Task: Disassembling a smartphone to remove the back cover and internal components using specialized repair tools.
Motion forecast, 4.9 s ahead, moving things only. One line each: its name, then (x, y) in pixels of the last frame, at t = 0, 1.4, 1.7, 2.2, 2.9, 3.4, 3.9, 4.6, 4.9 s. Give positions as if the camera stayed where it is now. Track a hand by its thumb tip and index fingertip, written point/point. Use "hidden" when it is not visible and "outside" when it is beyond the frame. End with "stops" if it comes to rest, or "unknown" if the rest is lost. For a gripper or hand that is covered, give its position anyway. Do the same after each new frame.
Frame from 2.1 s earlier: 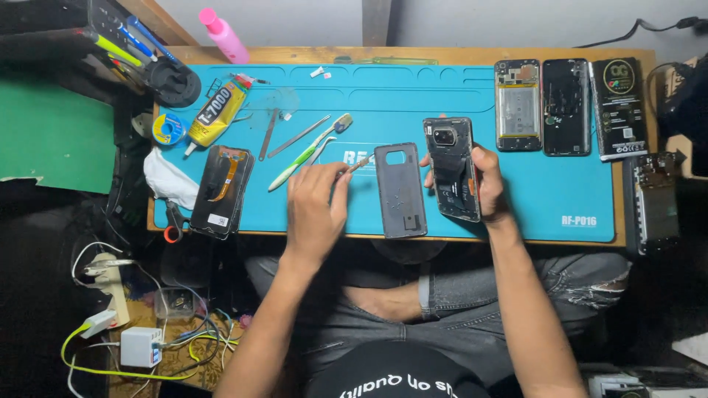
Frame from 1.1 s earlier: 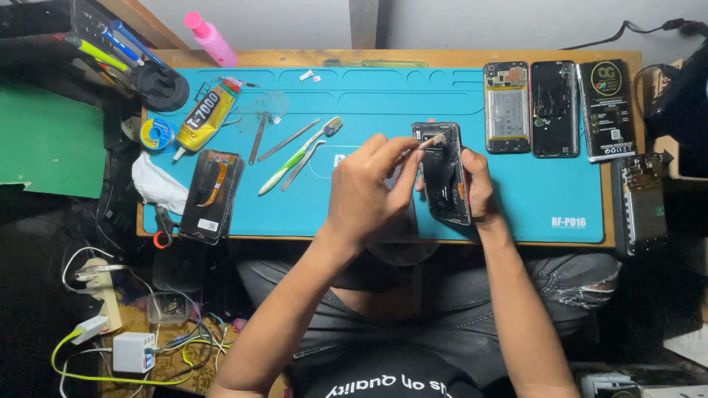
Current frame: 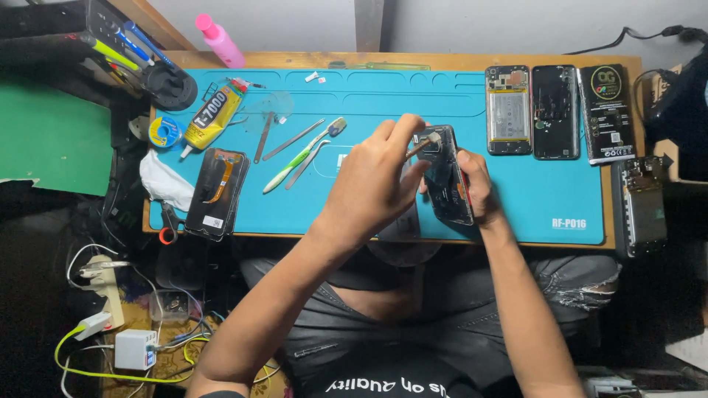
gold precision screwdriver: (418, 148) (421, 146) (421, 145) (400, 175) (378, 206) (359, 182) (340, 157) stops
left hand: (421, 167)/(420, 132) (418, 150)/(412, 153) (419, 148)/(410, 161) (423, 149)/(413, 156) (380, 205)/(380, 211) (379, 206)/(379, 208) (344, 160)/(342, 136) (345, 158)/(345, 153) (345, 158)/(346, 154)
right hand: (459, 158)/(426, 166) (459, 158)/(429, 167) (458, 158)/(427, 167) (456, 157)/(424, 166) (476, 137)/(430, 144) stops

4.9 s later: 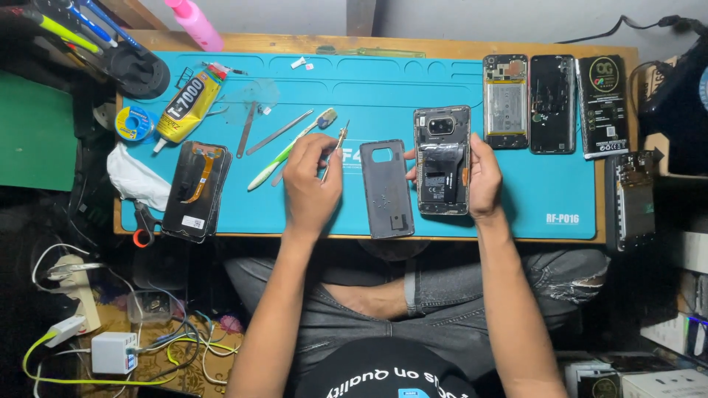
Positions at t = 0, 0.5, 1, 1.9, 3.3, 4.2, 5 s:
gold precision screwdriver: (334, 153) (330, 143) (393, 169) (398, 162) (398, 164) (399, 160) (334, 172)
left hand: (338, 149)/(339, 145) (330, 144)/(333, 142) (394, 177)/(398, 169) (399, 175)/(405, 165) (405, 172)/(397, 157) (403, 169)/(396, 172) (349, 180)/(354, 169)
right hand: (478, 133)/(427, 137) (446, 154)/(429, 138) (438, 160)/(430, 140) (468, 137)/(442, 143) (472, 141)/(427, 140) (470, 143)/(427, 140) (491, 128)/(435, 132)

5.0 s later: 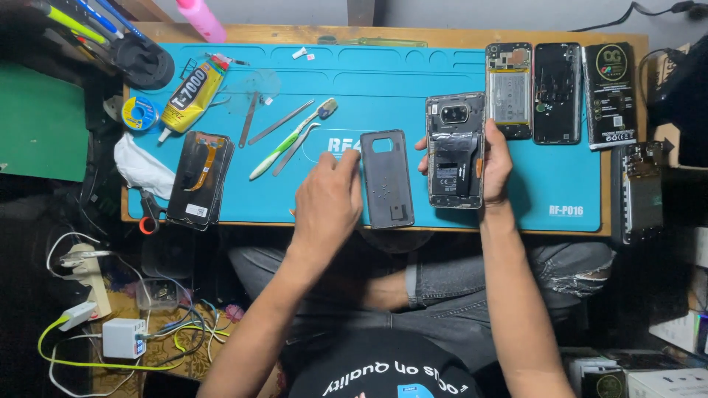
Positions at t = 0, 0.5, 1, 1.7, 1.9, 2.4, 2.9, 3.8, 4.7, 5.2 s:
black smartphone with exposed internals: (456, 150) (450, 155) (448, 155) (444, 155) (444, 156) (444, 158) (443, 160) (445, 160) (445, 162) (443, 155)
gold precision screwdriver: (337, 165) (301, 173) stops
black motherboard cover with flap: (455, 117) (446, 121) (441, 121) (446, 120) (446, 120) (449, 124) hidden hidden hidden (441, 123)
left hand: (350, 172)/(356, 160) (429, 171)/(432, 140) (434, 168)/(447, 150) (421, 130)/(428, 123) (420, 126)/(426, 120) (436, 140)/(452, 102) (436, 132)/(454, 95) (439, 134)/(447, 105) (445, 143)/(442, 101) (379, 134)/(387, 101)
right hand: (495, 117)/(438, 123) (488, 129)/(463, 120) (470, 122)/(450, 120) (471, 135)/(453, 134) (470, 138)/(452, 134) (472, 131)/(446, 133) (463, 136)/(453, 134) (464, 131)/(452, 135) (452, 138)/(448, 139) (465, 131)/(429, 132)

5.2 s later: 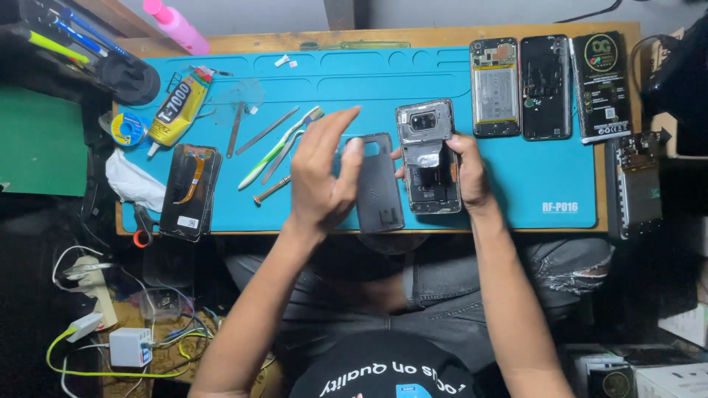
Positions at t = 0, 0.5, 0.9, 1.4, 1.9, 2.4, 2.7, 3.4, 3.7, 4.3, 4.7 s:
black smartphone with exposed internals: (428, 157) (428, 162) (429, 159) (426, 156) (430, 155) (433, 154) (431, 154) (455, 180) (455, 174) (441, 198) (436, 199)
black motherboard cover with flap: (425, 124) (429, 132) (422, 124) (343, 93) (358, 174) (371, 177) stops
left hand: (354, 141)/(360, 108) (353, 176)/(347, 162) (398, 136)/(403, 126) (336, 111)/(343, 114) (347, 182)/(345, 180) (358, 193)/(362, 193) (344, 185)/(334, 173) (338, 188)/(335, 182) (316, 183)/(319, 178) (260, 101)/(258, 90) (283, 66)/(284, 61)
right hand: (448, 132)/(413, 134) (453, 141)/(410, 138) (450, 138)/(437, 132) (460, 124)/(411, 133) (464, 128)/(413, 126) (466, 126)/(415, 119) (460, 129)/(412, 124) (477, 156)/(435, 140) (492, 149)/(452, 128) (459, 175)/(440, 143) (438, 188)/(441, 146)

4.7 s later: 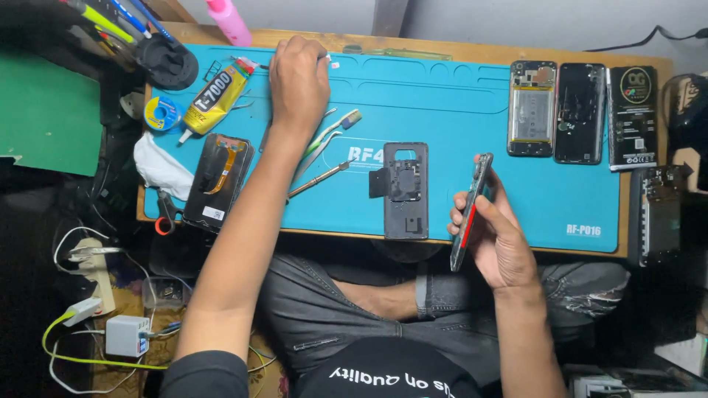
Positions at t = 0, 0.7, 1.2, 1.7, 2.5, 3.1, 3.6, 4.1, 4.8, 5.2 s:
black smartphone with exposed internals: (471, 211) (473, 194) (493, 190) (504, 191) (495, 190) (458, 200) (448, 205) (452, 205) (507, 198) (529, 195)
small white pin tool: (327, 57) (395, 218) hidden hidden hidden (407, 206) (418, 192) (425, 195) (317, 149) (313, 149)
left hand: (321, 62)/(323, 56) (374, 123)/(376, 118) (371, 258)/(373, 257) (416, 268)/(400, 271) (423, 277)/(416, 277) (413, 214)/(414, 198) (424, 195)/(427, 188) (428, 198)/(428, 187) (326, 157)/(327, 141) (324, 155)/(322, 141)
right hand: (477, 201)/(479, 158) (475, 185)/(499, 151) (516, 174)/(493, 171) (524, 181)/(500, 177) (511, 183)/(506, 151) (445, 201)/(480, 147) (439, 210)/(471, 162) (434, 204)/(477, 158) (521, 189)/(512, 150) (550, 185)/(526, 149)

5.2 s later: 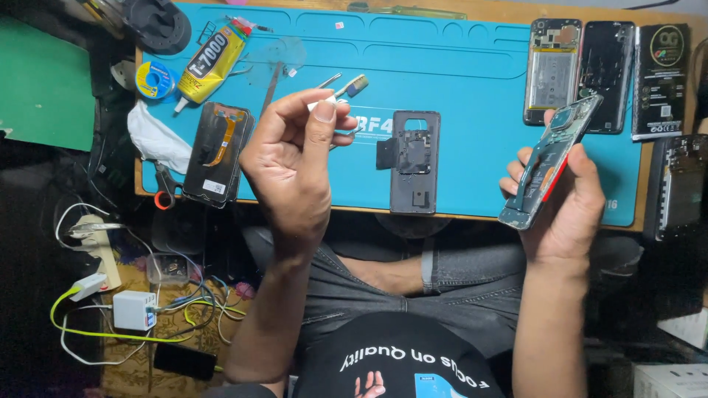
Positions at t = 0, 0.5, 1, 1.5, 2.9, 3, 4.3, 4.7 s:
black smartphone with exposed internals: (550, 163) (541, 161) (523, 174) (478, 180) (479, 169) (480, 168) (492, 130) (498, 134)
small white pin tool: (321, 104) (330, 119) (357, 143) (442, 164) (448, 156) (450, 156) (335, 7) (335, 7)
left hand: (333, 111)/(330, 95) (338, 130)/(338, 116) (362, 154)/(365, 141) (452, 169)/(451, 157) (447, 159)/(453, 145) (450, 158)/(455, 145) (480, 120)/(484, 110) (471, 121)/(478, 118)
right hand: (577, 150)/(549, 112) (568, 148)/(534, 111) (566, 151)/(472, 121) (474, 171)/(505, 122) (443, 175)/(519, 115) (444, 176)/(517, 115) (457, 137)/(547, 77) (448, 136)/(552, 87)

